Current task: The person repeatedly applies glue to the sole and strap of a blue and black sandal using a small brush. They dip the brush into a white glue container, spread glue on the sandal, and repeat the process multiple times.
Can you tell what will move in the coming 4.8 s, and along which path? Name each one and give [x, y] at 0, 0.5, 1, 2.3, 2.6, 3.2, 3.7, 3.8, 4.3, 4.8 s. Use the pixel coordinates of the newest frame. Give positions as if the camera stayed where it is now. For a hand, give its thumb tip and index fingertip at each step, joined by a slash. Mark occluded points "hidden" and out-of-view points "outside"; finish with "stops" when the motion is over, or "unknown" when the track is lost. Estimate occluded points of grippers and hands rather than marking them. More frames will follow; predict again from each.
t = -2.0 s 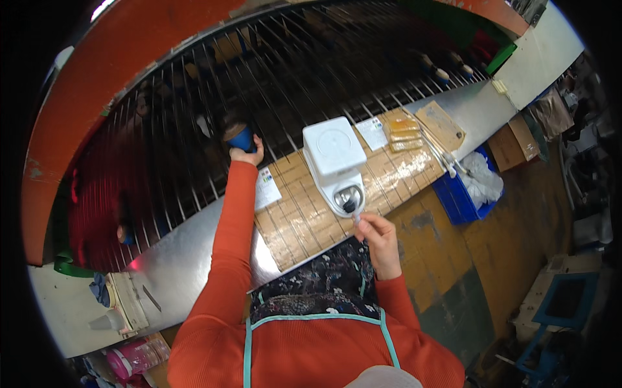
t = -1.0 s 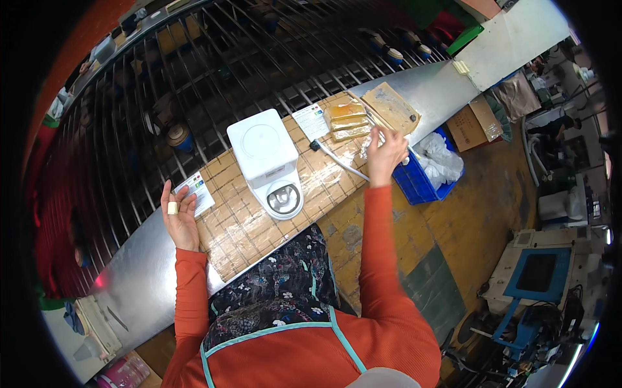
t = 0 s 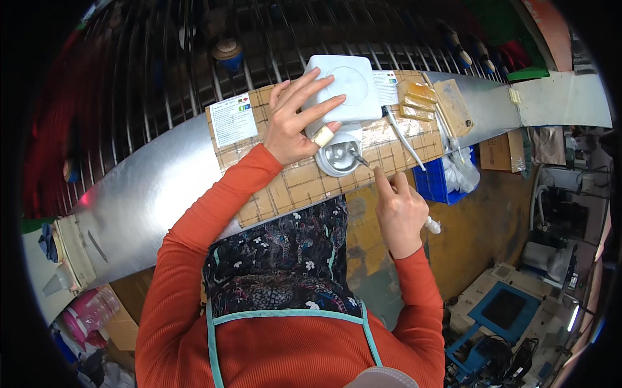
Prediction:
wooden swab stick with wrapped ends: [391, 188] [384, 191] [377, 174] [398, 164] [402, 160] [405, 149] [412, 154] [411, 162] [412, 155] [410, 141]
right hand: [386, 190]/[380, 170] [380, 187]/[377, 168] [375, 175]/[375, 163] [394, 163]/[380, 148] [401, 163]/[383, 148] [394, 147]/[389, 145] [404, 153]/[395, 147] [411, 162]/[392, 148] [401, 154]/[385, 145] [395, 142]/[386, 140]

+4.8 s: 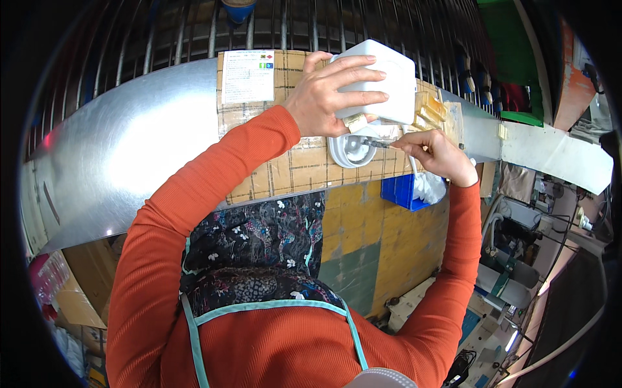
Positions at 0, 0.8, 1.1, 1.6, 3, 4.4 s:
wooden swab stick with wrapped ends: [418, 151] [413, 163] [417, 142] [412, 165] [404, 165] [405, 154]
right hand: [404, 148]/[394, 144] [409, 162]/[399, 150] [403, 141]/[398, 140] [410, 164]/[390, 145] [398, 162]/[393, 151] [389, 147]/[395, 152]

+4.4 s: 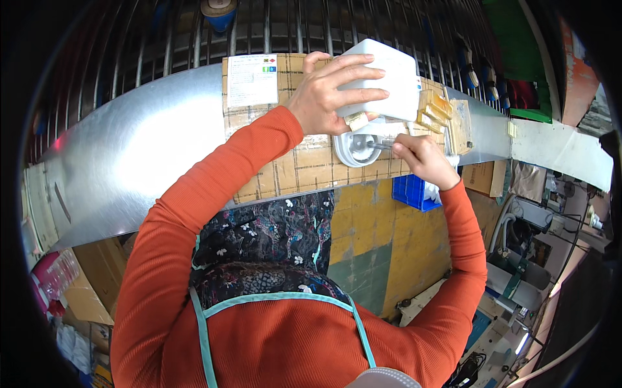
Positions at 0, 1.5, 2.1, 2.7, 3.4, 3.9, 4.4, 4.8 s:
wooden swab stick with wrapped ends: [411, 152] [417, 173] [428, 152] [413, 189] [412, 169] [384, 210] [351, 210] [364, 197]
left hand: [369, 118]/[383, 99] [370, 114]/[387, 97] [372, 118]/[387, 98] [372, 117]/[387, 98] [372, 119]/[388, 98] [369, 120]/[380, 97] [367, 117]/[377, 95] [358, 120]/[386, 59]
right hand: [395, 146]/[401, 150] [398, 162]/[396, 161] [401, 154]/[396, 153] [398, 171]/[399, 170] [386, 168]/[383, 162] [370, 193]/[374, 182] [343, 185]/[351, 176] [361, 180]/[364, 180]

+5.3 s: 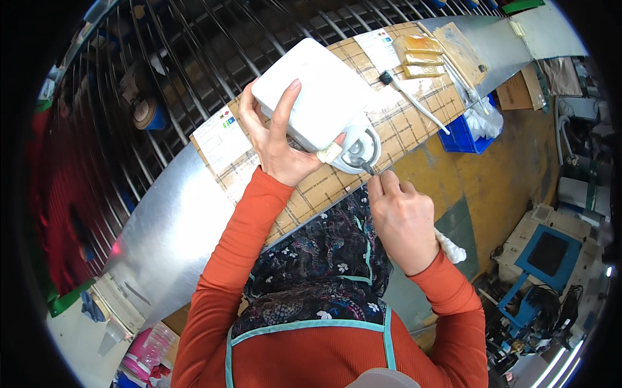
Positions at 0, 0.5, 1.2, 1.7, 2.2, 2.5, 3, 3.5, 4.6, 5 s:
wooden swab stick with wrapped ends: [404, 206] [409, 199] [391, 180] [399, 195] [388, 208] [376, 196] [421, 171] [401, 167] [379, 193] [384, 184]
left hand: [344, 137]/[302, 81] [349, 134]/[301, 82] [342, 134]/[294, 80] [343, 136]/[287, 81] [346, 135]/[290, 81] [347, 134]/[297, 81] [344, 139]/[293, 70] [332, 137]/[278, 64] [332, 137]/[284, 58] [329, 134]/[271, 57]
right hand: [384, 197]/[383, 193] [396, 195]/[392, 190] [374, 175]/[376, 181] [386, 187]/[384, 177] [372, 189]/[374, 191] [368, 178]/[363, 191] [394, 175]/[398, 169] [367, 175]/[377, 174] [362, 177]/[367, 179] [362, 175]/[366, 176]

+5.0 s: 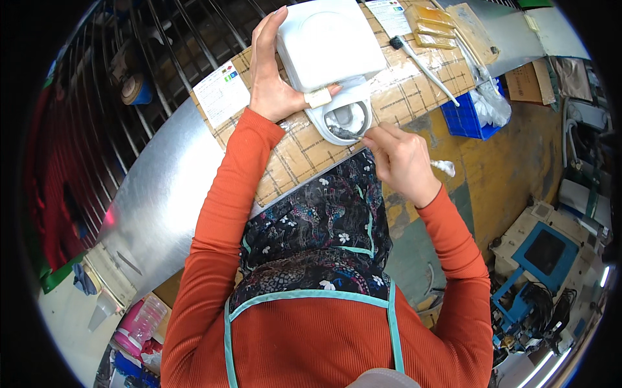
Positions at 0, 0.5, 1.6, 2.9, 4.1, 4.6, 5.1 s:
wooden swab stick with wrapped ends: [392, 150] [386, 158] [402, 109] [406, 121] [420, 132] [422, 149] [407, 188]
left hand: [337, 94]/[281, 10] [338, 99]/[275, 10] [338, 107]/[279, 16] [340, 104]/[272, 15] [335, 112]/[274, 21] [347, 112]/[279, 22] [346, 108]/[275, 21]
right hand: [369, 138]/[374, 140] [375, 152]/[372, 146] [380, 123]/[376, 121] [374, 131]/[374, 128] [396, 146]/[397, 130] [380, 164]/[384, 160] [373, 174]/[371, 168]

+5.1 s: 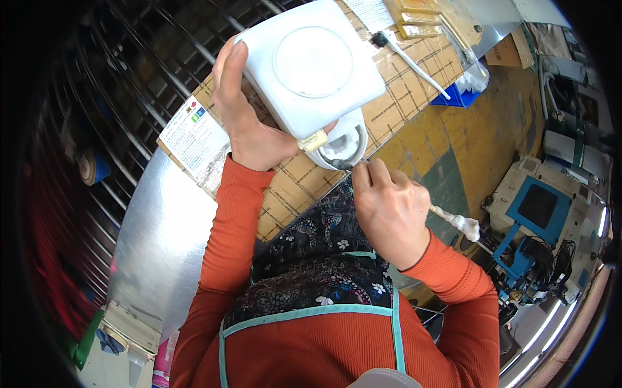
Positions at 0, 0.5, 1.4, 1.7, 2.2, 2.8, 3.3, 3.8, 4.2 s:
white glue container: [313, 78] [304, 72] [302, 89] [297, 95] [307, 91] [306, 83] [306, 83] [309, 84] [309, 79]
wooden swab stick with wrapped ends: [406, 197] [364, 184] [431, 135] [410, 127] [401, 124] [393, 135] [402, 131] [399, 117] [385, 133]
left hand: [333, 123]/[236, 43] [320, 111]/[224, 34] [314, 130]/[198, 21] [300, 146]/[220, 9] [317, 111]/[227, 5] [306, 111]/[227, 4] [311, 111]/[225, 8] [320, 103]/[234, 6] [320, 101]/[235, 3]
right hand: [369, 186]/[367, 182] [343, 171]/[343, 172] [402, 144]/[402, 139] [377, 156]/[373, 153] [370, 152]/[364, 155] [372, 137]/[364, 138] [378, 139]/[365, 138] [375, 140]/[369, 139] [365, 132]/[364, 129]

